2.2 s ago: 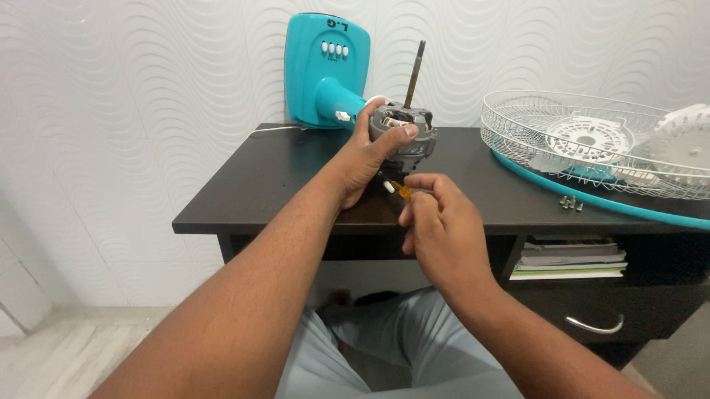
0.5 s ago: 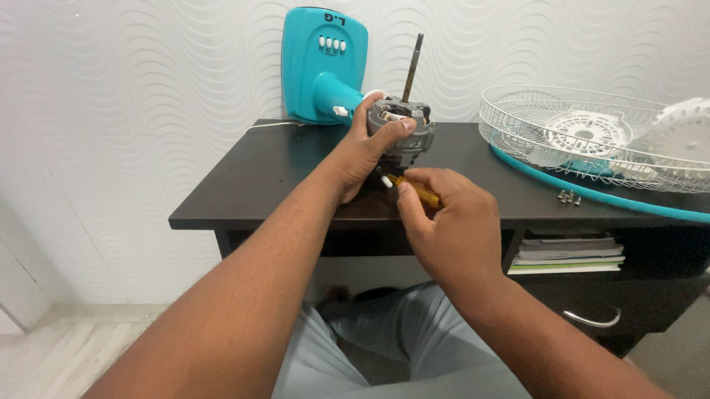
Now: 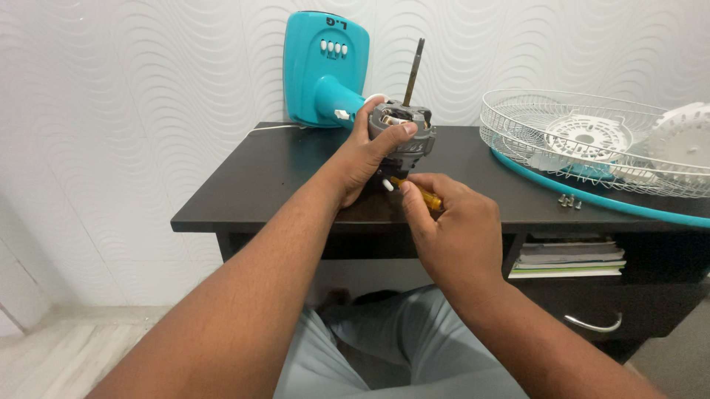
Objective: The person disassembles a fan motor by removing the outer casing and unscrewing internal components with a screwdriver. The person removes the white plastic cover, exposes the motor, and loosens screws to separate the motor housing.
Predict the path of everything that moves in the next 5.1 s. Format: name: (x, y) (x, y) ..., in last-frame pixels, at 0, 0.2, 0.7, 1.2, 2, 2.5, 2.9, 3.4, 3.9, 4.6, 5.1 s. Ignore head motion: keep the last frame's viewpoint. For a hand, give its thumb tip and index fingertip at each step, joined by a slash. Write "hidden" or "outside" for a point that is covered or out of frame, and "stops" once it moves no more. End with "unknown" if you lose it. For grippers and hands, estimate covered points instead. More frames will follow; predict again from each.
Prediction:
yellow-handled screwdriver: (408, 188) (408, 187) (408, 188) (410, 195) (405, 195) (410, 192) (459, 168) (447, 153) (438, 142) stops
left hand: (411, 130)/(376, 101) (412, 131)/(377, 100) (412, 130)/(379, 100) (414, 131)/(378, 98) (413, 133)/(378, 101) (413, 132)/(379, 100) (413, 132)/(377, 101) (383, 104)/(374, 110) (385, 166)/(367, 167) (379, 173)/(365, 188) (380, 170)/(375, 189)
right hand: (408, 186)/(412, 180) (404, 185)/(410, 182) (404, 188)/(409, 182) (396, 194)/(401, 183) (395, 193)/(404, 185) (398, 197)/(398, 181) (432, 193)/(425, 177) (423, 119)/(414, 131) (414, 122)/(407, 126) (401, 129)/(407, 130) (405, 130)/(412, 131)

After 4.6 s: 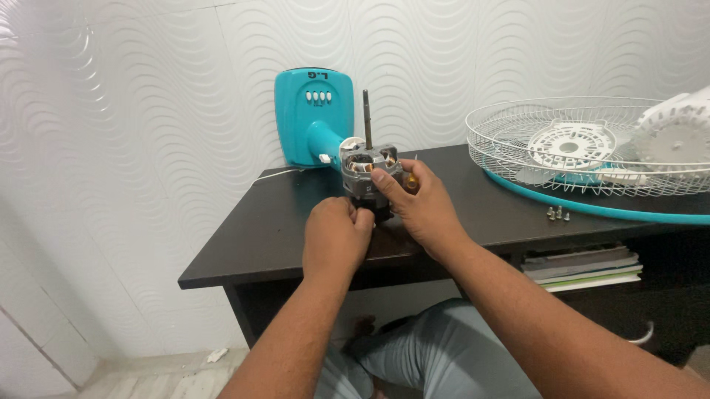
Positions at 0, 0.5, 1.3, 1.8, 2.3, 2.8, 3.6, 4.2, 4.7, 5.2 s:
teal fan body with exposed grey motor: (371, 174) (371, 173) (370, 175) (371, 173) (372, 173) (372, 173) (379, 177) (394, 189) (389, 186) (392, 191)
yellow-handled screwdriver: (412, 181) (412, 180) (412, 182) (411, 182) (413, 182) (412, 181) (432, 174) (463, 153) (414, 156) (534, 153)
black gearbox cover with white pin: (375, 213) (376, 214) (368, 217) hidden hidden hidden (356, 210) hidden hidden (368, 214)
left hand: (363, 214)/(352, 229) (363, 212)/(362, 228) (354, 214)/(351, 221) (356, 207)/(345, 212) (362, 206)/(354, 223) (356, 209)/(351, 228) (361, 200)/(358, 203) (376, 207)/(375, 206) (375, 206)/(377, 205) (377, 223)/(379, 205)
right hand: (375, 172)/(385, 169) (379, 173)/(391, 168) (386, 172)/(387, 176) (385, 171)/(385, 176) (387, 170)/(387, 175) (387, 170)/(386, 174) (394, 169)/(420, 155) (432, 165)/(420, 170) (383, 202)/(383, 194) (489, 191)/(492, 190)

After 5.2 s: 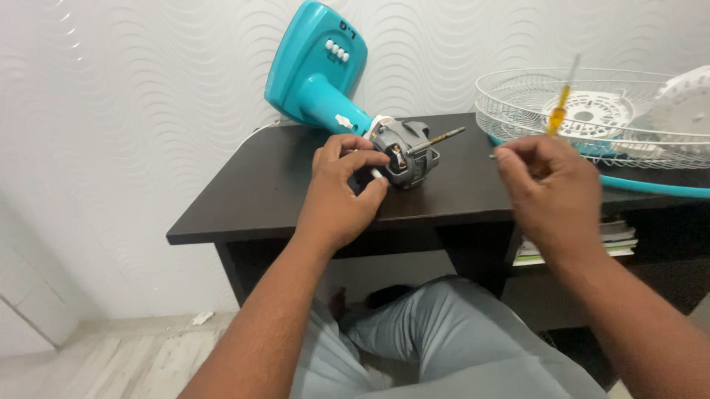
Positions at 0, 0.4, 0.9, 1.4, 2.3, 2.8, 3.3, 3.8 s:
yellow-handled screwdriver: (557, 117) (655, 136) (627, 141) (617, 128) (480, 128) (477, 132) (462, 143) (458, 146)
left hand: (383, 185)/(386, 166) (371, 196)/(386, 168) (369, 193)/(382, 167) (361, 192)/(380, 167) (351, 186)/(376, 164) (360, 170)/(369, 160) (358, 172)/(364, 153) (368, 175)/(363, 149)
right hand: (504, 156)/(506, 157) (602, 174)/(614, 176) (594, 189)/(605, 186) (570, 175)/(580, 171) (449, 172)/(449, 158) (453, 174)/(451, 162) (445, 184)/(443, 178) (441, 189)/(442, 184)

